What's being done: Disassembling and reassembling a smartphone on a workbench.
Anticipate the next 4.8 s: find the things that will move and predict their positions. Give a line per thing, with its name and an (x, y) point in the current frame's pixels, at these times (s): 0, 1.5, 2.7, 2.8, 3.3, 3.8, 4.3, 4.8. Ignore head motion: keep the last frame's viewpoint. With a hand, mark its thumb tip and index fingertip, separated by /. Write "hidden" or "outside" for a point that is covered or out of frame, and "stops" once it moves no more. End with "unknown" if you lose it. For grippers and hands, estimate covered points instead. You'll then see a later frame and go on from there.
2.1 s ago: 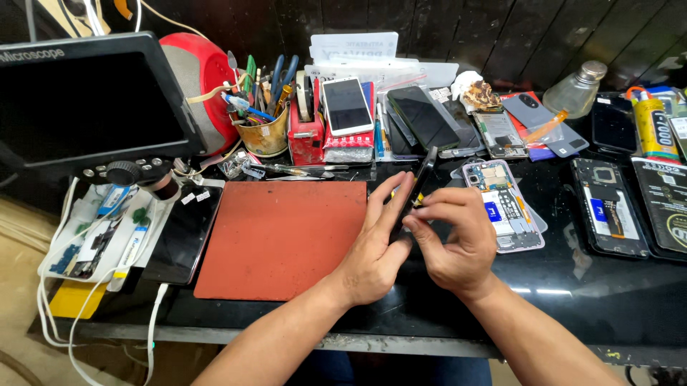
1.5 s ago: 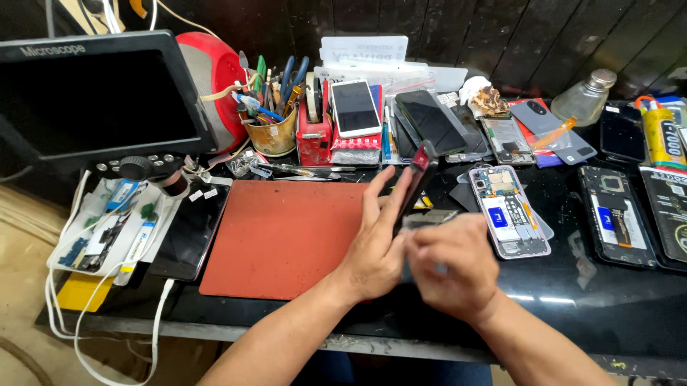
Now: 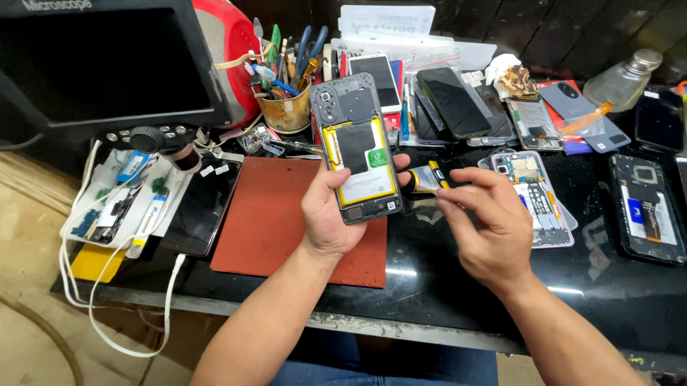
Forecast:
backless black smartphone with yellow-edged battery: (357, 148) (376, 162) (372, 163) (372, 163) (386, 170) (402, 174) (391, 171) (381, 165)
left hand: (351, 174)/(358, 124) (380, 178)/(381, 143) (363, 169)/(371, 138) (362, 170)/(369, 138) (377, 177)/(384, 142) (393, 181)/(398, 143) (381, 173)/(392, 139) (375, 169)/(381, 130)
right hand: (443, 196)/(445, 187) (423, 205)/(428, 209) (404, 233)/(429, 211) (388, 248)/(415, 219) (400, 260)/(427, 217) (401, 253)/(425, 199) (419, 253)/(433, 193) (387, 263)/(409, 208)

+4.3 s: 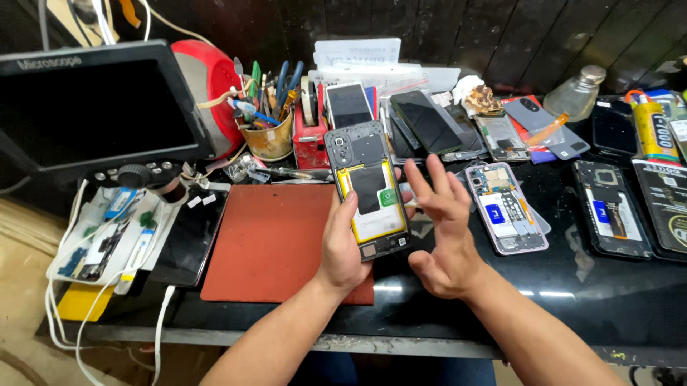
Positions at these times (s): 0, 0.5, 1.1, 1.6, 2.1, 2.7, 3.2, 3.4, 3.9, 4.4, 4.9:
backless black smartphone with yellow-edged battery: (368, 191) (358, 186) (342, 181) (318, 179) (252, 265) (245, 270) stops
left hand: (358, 194)/(367, 161) (351, 191)/(355, 154) (325, 186)/(339, 156) (298, 187)/(311, 154) (230, 275)/(256, 237) (218, 281)/(252, 241) (211, 285)/(254, 242) (211, 288)/(254, 245) (211, 288)/(255, 244) (211, 288)/(256, 244) (214, 287)/(248, 244)
right hand: (399, 267)/(408, 209) (370, 280)/(387, 225) (391, 268)/(410, 223) (385, 249)/(381, 244) (378, 258)/(378, 255) (382, 264)/(378, 258) (378, 269)/(387, 262) (379, 262)/(373, 256) (380, 263)/(373, 259) (400, 243)/(393, 244) (550, 120)/(553, 124)

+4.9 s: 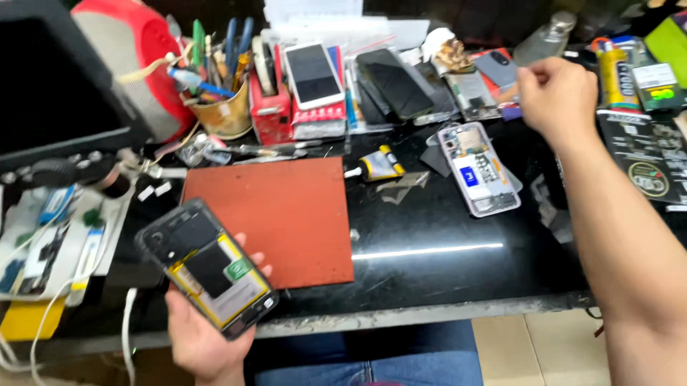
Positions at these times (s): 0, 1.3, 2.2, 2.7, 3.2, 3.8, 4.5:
small clear plastic bag: hidden (297, 209) (291, 217) (290, 216) (295, 213) (307, 206) (311, 199)
right hand: (519, 76)/(521, 80) (286, 205)/(312, 194) (286, 235)/(277, 207) (289, 238)/(273, 206) (297, 231)/(280, 209) (310, 227)/(292, 198) (259, 154)/(262, 151)

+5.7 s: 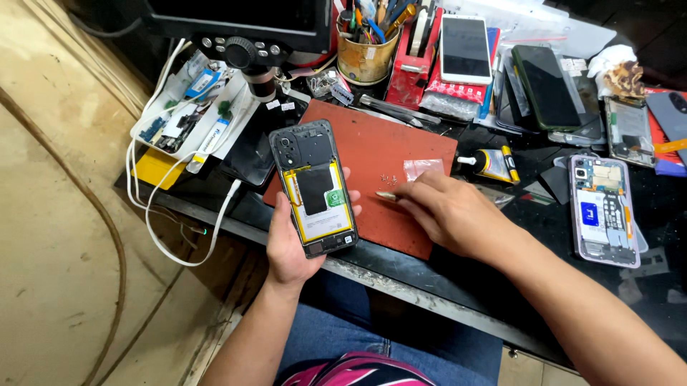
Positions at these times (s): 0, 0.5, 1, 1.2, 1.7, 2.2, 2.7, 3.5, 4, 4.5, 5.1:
backless black smartphone with yellow-edged battery: hidden (313, 187) (313, 190) (312, 190) (311, 189) (375, 154) (386, 164) (376, 161) (373, 156) (370, 155) (380, 153)
black precision screwdriver: (406, 199) (403, 195) (412, 184) (414, 186) (415, 184) (435, 161) (421, 174) (421, 176) (415, 177) (414, 177) (427, 161)
bunch of tiny screws: (389, 178) (389, 178) (387, 178) (392, 180) (395, 177) (410, 147) (396, 162) (394, 164) (389, 168) (388, 169) (403, 148)
right hand: (405, 204)/(397, 193) (398, 203)/(391, 191) (407, 187)/(404, 176) (414, 190)/(410, 177) (415, 186)/(408, 178) (445, 161)/(435, 154) (432, 168)/(420, 164) (426, 174)/(417, 166) (420, 180)/(414, 171) (420, 182)/(413, 174) (436, 170)/(431, 162)

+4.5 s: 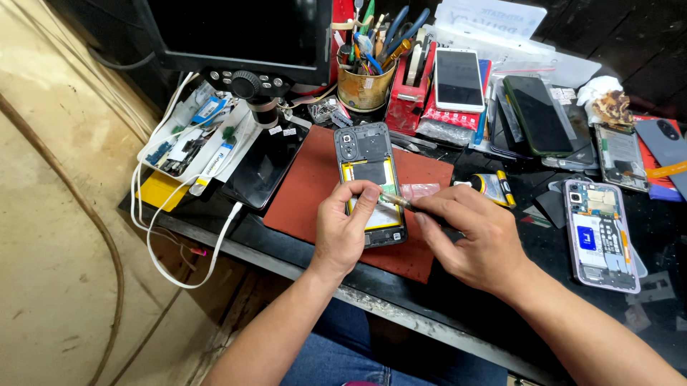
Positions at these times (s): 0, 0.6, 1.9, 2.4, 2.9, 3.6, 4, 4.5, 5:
backless black smartphone with yellow-edged battery: (369, 183) (379, 182) (395, 182) (396, 182) (394, 182) (384, 191) (382, 190) stops
black precision screwdriver: (412, 207) (425, 191) (435, 192) (436, 195) (433, 191) (415, 201) (416, 204) (417, 208) (422, 208)
bunch of tiny screws: (386, 197) (402, 178) (408, 181) (409, 182) (407, 179) (391, 191) (390, 192) (394, 199) (403, 202)
left hand: (375, 189)/(381, 192) (378, 205)/(400, 192) (391, 218)/(422, 209) (392, 217)/(422, 209) (394, 215)/(422, 205) (388, 202)/(391, 198) (385, 201)/(388, 202) (380, 199)/(386, 198) (378, 202)/(387, 196)
right hand: (418, 212)/(411, 204) (433, 200)/(428, 192) (439, 201)/(434, 163) (434, 200)/(429, 165) (435, 199)/(433, 170) (417, 208)/(415, 190) (418, 211)/(411, 196) (421, 212)/(416, 204) (425, 214)/(420, 206)

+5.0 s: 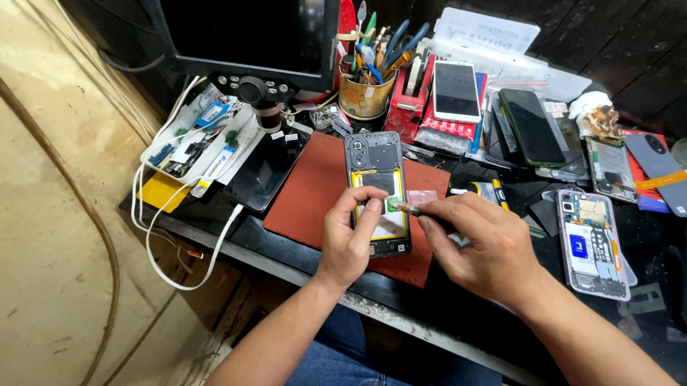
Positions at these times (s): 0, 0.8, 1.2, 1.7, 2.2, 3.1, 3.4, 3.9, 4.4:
backless black smartphone with yellow-edged battery: (377, 193) (389, 192) (394, 192) (395, 192) (394, 192) (381, 194) (381, 195) (375, 191) (374, 191)
black precision screwdriver: (421, 212) (441, 190) (443, 190) (442, 194) (442, 189) (421, 212) stops
bunch of tiny screws: (403, 206) (419, 177) (423, 181) (421, 181) (423, 178) (398, 206) stops
left hand: (378, 205)/(386, 200) (384, 223)/(408, 225) (387, 226)/(412, 227) (387, 226)/(412, 227) (384, 224)/(408, 223) (383, 205)/(390, 199) (379, 205)/(385, 206) (371, 203)/(376, 205) (372, 203)/(378, 204)
right hand: (423, 218)/(419, 210) (443, 197)/(442, 176) (448, 197)/(447, 169) (438, 202)/(439, 170) (443, 198)/(441, 182) (434, 205)/(421, 206) (430, 210)/(418, 211) (419, 220)/(411, 209) (421, 219)/(415, 209)

